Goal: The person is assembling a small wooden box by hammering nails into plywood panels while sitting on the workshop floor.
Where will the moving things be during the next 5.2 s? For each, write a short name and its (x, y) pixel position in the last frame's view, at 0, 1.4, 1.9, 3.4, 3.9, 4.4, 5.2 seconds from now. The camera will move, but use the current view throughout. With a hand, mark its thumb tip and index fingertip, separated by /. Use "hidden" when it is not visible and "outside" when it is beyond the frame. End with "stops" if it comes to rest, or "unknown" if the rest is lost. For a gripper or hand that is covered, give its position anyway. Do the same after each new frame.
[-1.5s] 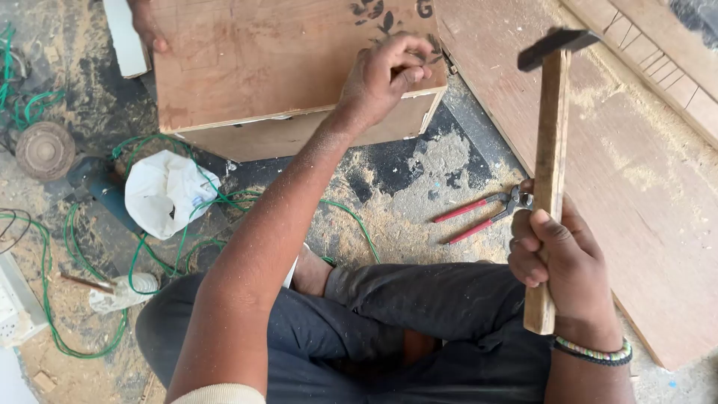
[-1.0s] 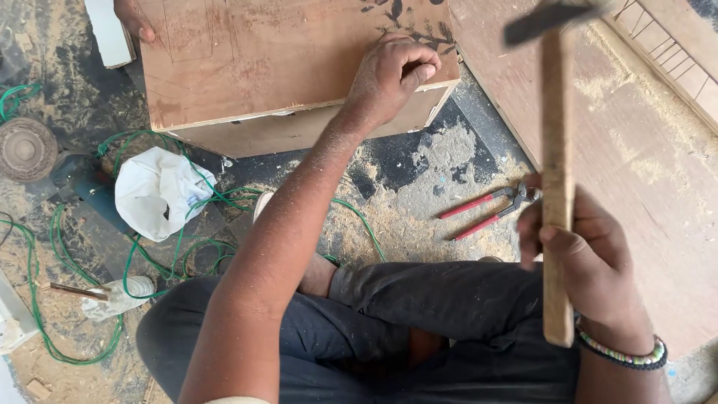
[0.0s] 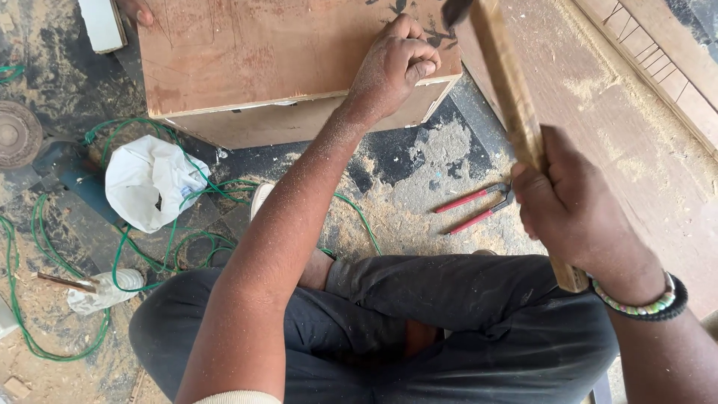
wooden-handled hammer: (517, 112) (509, 141) (521, 118) (583, 100) (496, 131) (529, 114) (576, 42)
left hand: (437, 66)/(433, 62) (429, 89)/(416, 20) (428, 93)/(419, 22) (433, 96)/(423, 25) (436, 88)/(425, 22) stops
right hand: (519, 169)/(516, 168) (550, 162)/(536, 141) (554, 134)/(543, 113) (569, 136)/(544, 142) (505, 169)/(504, 165) (537, 141)/(528, 162) (612, 36)/(590, 30)

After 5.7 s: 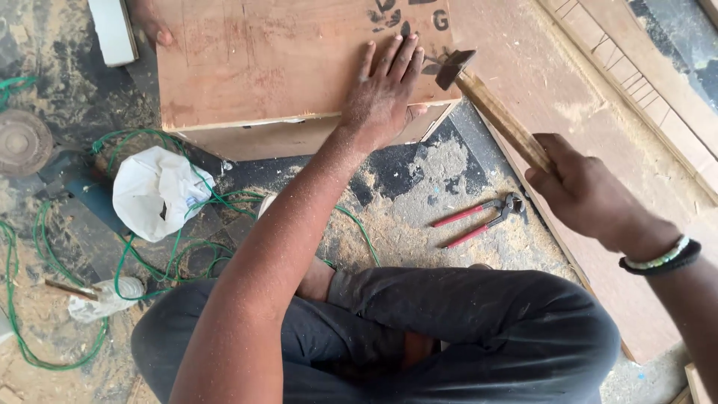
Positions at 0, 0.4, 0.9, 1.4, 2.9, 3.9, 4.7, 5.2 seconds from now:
wooden-handled hammer: (510, 129) (525, 114) (500, 135) (516, 122) (474, 184) (467, 180) (476, 177) (496, 180)
left hand: (429, 109)/(416, 47) (427, 111)/(417, 47) (429, 107)/(419, 44) (431, 106)/(420, 44) (253, 185)/(258, 185) (336, 177)/(331, 179) (281, 153)/(280, 148) (177, 83)/(168, 74)
right hand: (530, 171)/(531, 149) (531, 158)/(541, 165) (508, 182)/(507, 173) (521, 169)/(523, 175) (493, 209)/(501, 201) (484, 210)/(489, 194) (497, 206)/(504, 192) (515, 209)/(527, 189)

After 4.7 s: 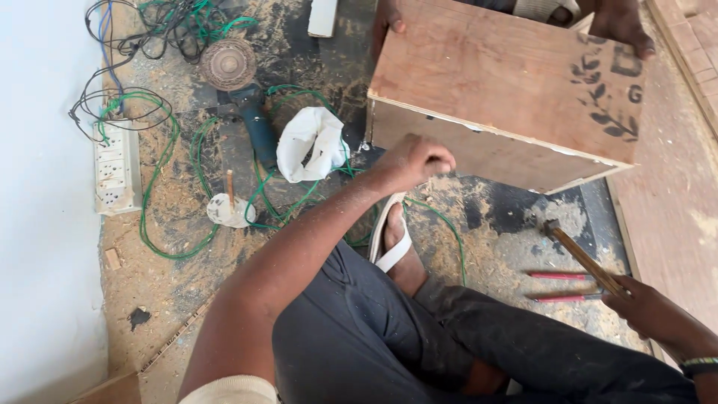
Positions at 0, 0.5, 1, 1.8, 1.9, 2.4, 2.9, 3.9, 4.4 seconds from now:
wooden-handled hammer: (586, 261) (600, 273) (601, 275) (564, 263) (531, 221) (452, 139) (459, 124) (462, 133) (460, 133)
small nail: hidden (402, 82) (404, 94) (405, 101) (404, 102) (403, 105) (405, 107) hidden hidden
left hand: (449, 168)/(447, 163) (402, 84)/(394, 76) (404, 95)/(405, 95) (406, 104)/(404, 101) (407, 106)/(406, 102) (404, 106)/(401, 104) (406, 108)/(405, 103) (388, 110)/(388, 89) (388, 110)/(387, 90)
right hand: (604, 297)/(610, 287) (617, 309)/(631, 295) (621, 313)/(635, 303) (581, 296)/(583, 294) (540, 259)/(542, 261) (462, 172)/(470, 178) (471, 165)/(476, 173) (468, 165)/(464, 161) (464, 154)/(468, 168)

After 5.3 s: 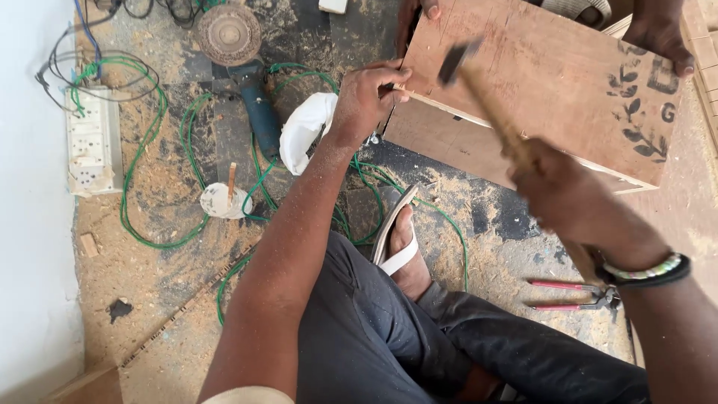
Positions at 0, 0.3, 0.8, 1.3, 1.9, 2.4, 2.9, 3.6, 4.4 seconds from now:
wooden-handled hammer: (508, 139) (522, 111) (499, 149) (527, 120) (489, 153) (506, 125) (492, 137) (576, 214) (661, 250)
left hand: (407, 96)/(408, 68) (406, 95)/(408, 68) (409, 98)/(408, 71) (410, 97)/(408, 70) (409, 100)/(408, 74) (409, 99)/(409, 73) (410, 102)/(407, 76) (414, 94)/(416, 55) (440, 191)/(435, 184)
right hand: (510, 167)/(507, 172) (518, 154)/(515, 154) (500, 172)/(501, 176) (520, 158)/(517, 161) (507, 170)/(509, 163) (506, 165)/(513, 173) (499, 170)/(504, 163) (579, 256)/(584, 264) (650, 293)/(633, 273)

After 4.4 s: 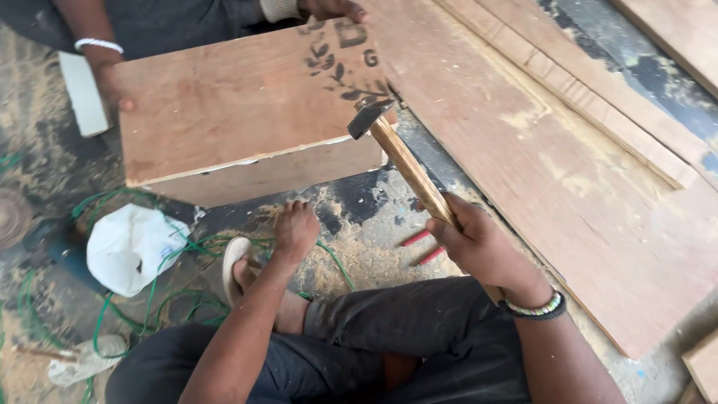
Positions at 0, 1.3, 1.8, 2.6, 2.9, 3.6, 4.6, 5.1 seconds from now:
wooden-handled hammer: (420, 182) (415, 180) (426, 183) (467, 161) (470, 151) (425, 184) (335, 172) (336, 174)
small nail: hidden hidden (312, 193) (300, 193) (302, 162) (278, 140) stops
left hand: (312, 213)/(305, 209) (264, 150)/(268, 152) (328, 215)/(315, 216) (302, 201)/(299, 192) (302, 164)/(304, 161) (279, 140)/(277, 137) (285, 145)/(281, 142) (285, 146)/(279, 141)
right hand: (428, 224)/(419, 211) (416, 213)/(409, 205) (427, 219)/(418, 207) (464, 199)/(450, 185) (465, 189)/(453, 177) (430, 221)/(417, 205) (347, 204)/(356, 207) (352, 207)/(359, 212)

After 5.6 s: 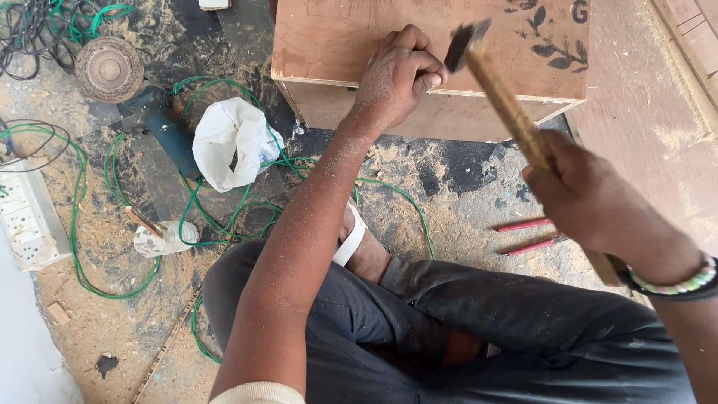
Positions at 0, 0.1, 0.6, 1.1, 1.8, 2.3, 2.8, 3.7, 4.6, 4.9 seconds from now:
wooden-handled hammer: (525, 135) (541, 109) (523, 126) (521, 143) (609, 102) (528, 113) (514, 138) (483, 118) (518, 90) (527, 115)
left hand: (443, 82)/(441, 77) (444, 82)/(434, 80) (445, 83)/(434, 80) (444, 86)/(432, 80) (427, 98)/(415, 24) (427, 98)/(416, 28) (431, 97)/(418, 28) (435, 102)/(406, 30) (439, 102)/(393, 33) (440, 104)/(390, 34)
right hand: (522, 170)/(530, 181) (540, 159)/(545, 174) (525, 172)/(530, 186) (519, 180)/(530, 190) (580, 138)/(570, 119) (523, 154)/(517, 147) (517, 182)/(524, 191) (518, 168)/(513, 136) (565, 133)/(568, 83) (526, 180)/(537, 177)

